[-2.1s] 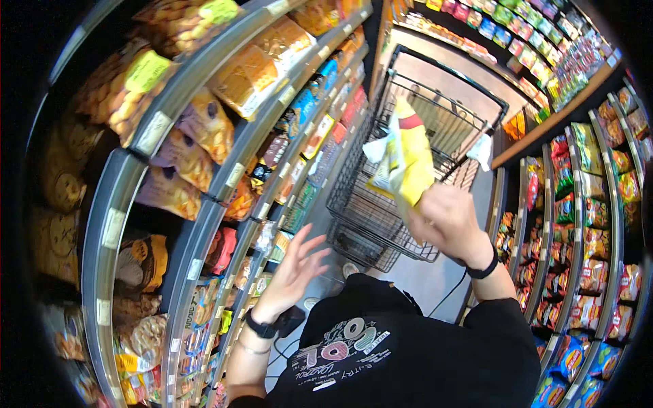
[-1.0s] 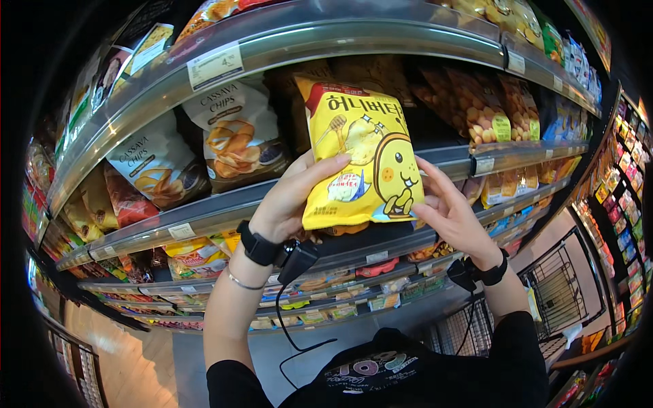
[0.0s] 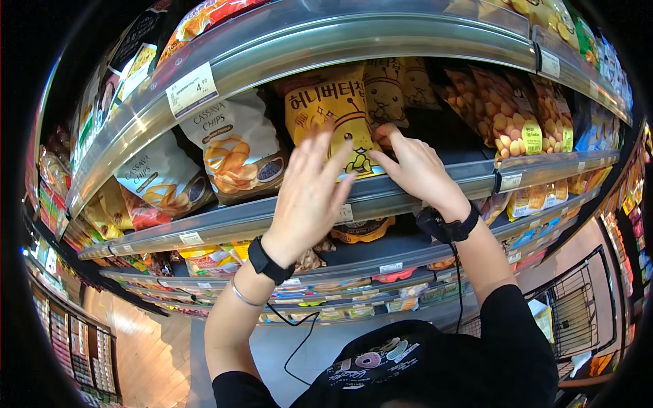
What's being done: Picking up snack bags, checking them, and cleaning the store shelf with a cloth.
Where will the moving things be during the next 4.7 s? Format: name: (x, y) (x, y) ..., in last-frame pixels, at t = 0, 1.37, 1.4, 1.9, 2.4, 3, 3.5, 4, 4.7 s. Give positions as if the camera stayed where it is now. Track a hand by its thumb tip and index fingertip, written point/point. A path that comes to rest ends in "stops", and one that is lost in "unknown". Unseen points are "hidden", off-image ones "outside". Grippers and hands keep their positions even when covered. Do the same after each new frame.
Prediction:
yellow honey butter chip bag: (332, 122) (329, 135) (320, 131) (326, 110) (319, 113) (335, 127) (325, 124) (369, 111) (497, 304)
black wire shopping cart: (551, 324) (551, 324) (551, 324) (547, 342) (549, 343) (543, 333) stops
left hand: (343, 171)/(343, 138) (342, 197)/(339, 162) (329, 194)/(325, 161) (319, 173)/(314, 145) (319, 171)/(300, 143) (345, 188)/(320, 165) (311, 167)/(291, 166) (335, 122)/(330, 124) (458, 337)/(464, 333)
right hand: (378, 153)/(385, 138) (484, 334)/(498, 317) (485, 339)/(498, 322) (487, 381)/(494, 376) (490, 382)/(490, 377) (545, 346)/(543, 341) (536, 319)/(531, 316) (529, 324)/(524, 320) (510, 320)/(495, 307)

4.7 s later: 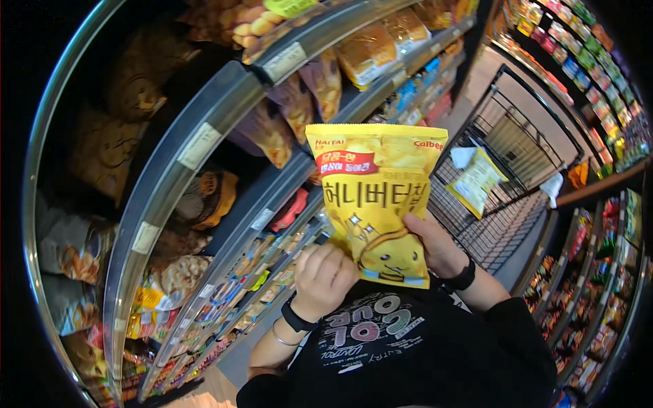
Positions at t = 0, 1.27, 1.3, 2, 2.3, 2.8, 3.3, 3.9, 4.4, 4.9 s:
yellow honey butter chip bag: (375, 202) (336, 231) (335, 231) (355, 212) (352, 222) stops
left hand: (351, 264)/(350, 259) (286, 234)/(316, 216) (286, 234)/(316, 216) (327, 275)/(318, 248) (325, 282)/(308, 252) stops
right hand: (403, 214)/(381, 203) (393, 282)/(379, 242) (391, 284)/(376, 243) (412, 222)/(387, 226) (412, 224)/(384, 237) unknown

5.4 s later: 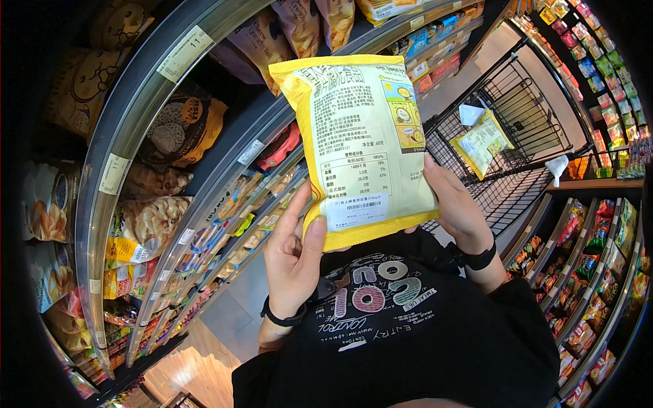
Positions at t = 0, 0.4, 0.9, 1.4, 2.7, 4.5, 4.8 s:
yellow honey butter chip bag: (357, 149) (355, 148) (357, 153) (358, 157) (360, 140) (321, 171) (323, 171)

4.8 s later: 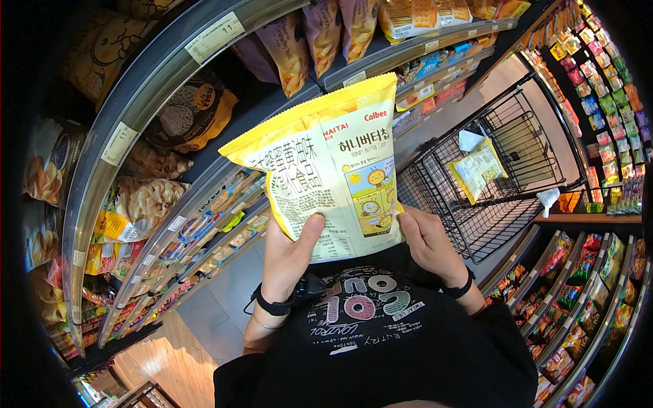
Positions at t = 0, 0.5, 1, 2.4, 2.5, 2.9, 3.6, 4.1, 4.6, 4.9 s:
yellow honey butter chip bag: (328, 175) (364, 206) (384, 220) (369, 208) (370, 207) (369, 207) (397, 181) stops
left hand: (319, 215)/(308, 189) (350, 245)/(331, 206) (365, 260)/(351, 226) (347, 247)/(335, 215) (349, 247)/(336, 214) (352, 248)/(338, 210) (333, 242)/(330, 230) (329, 243)/(329, 231) stops
right hand: (401, 217)/(387, 206) (435, 182)/(450, 140) (398, 183)/(399, 178) (439, 170)/(417, 172) (439, 169)/(419, 171) (439, 165)/(420, 167) (468, 144)/(448, 141) (467, 143)/(446, 140) (471, 142)/(451, 143) (472, 140)/(449, 142)

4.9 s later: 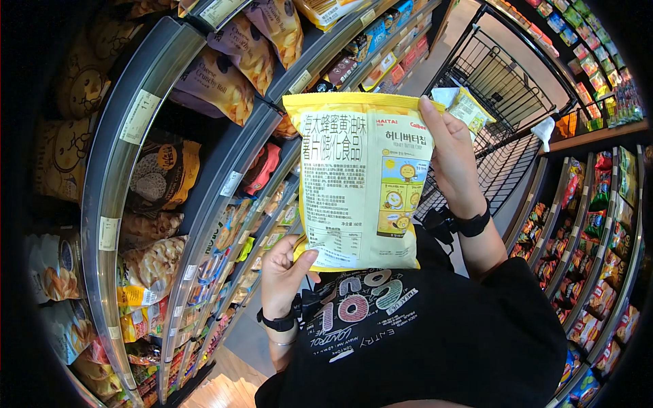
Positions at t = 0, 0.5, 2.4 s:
yellow honey butter chip bag: (358, 180) (357, 178) (43, 207)
left hand: (314, 252)/(313, 242) (312, 251)/(312, 242) (90, 253)/(44, 245)
right hand: (426, 104)/(404, 114) (423, 100)/(403, 113) (57, 168)/(62, 160)

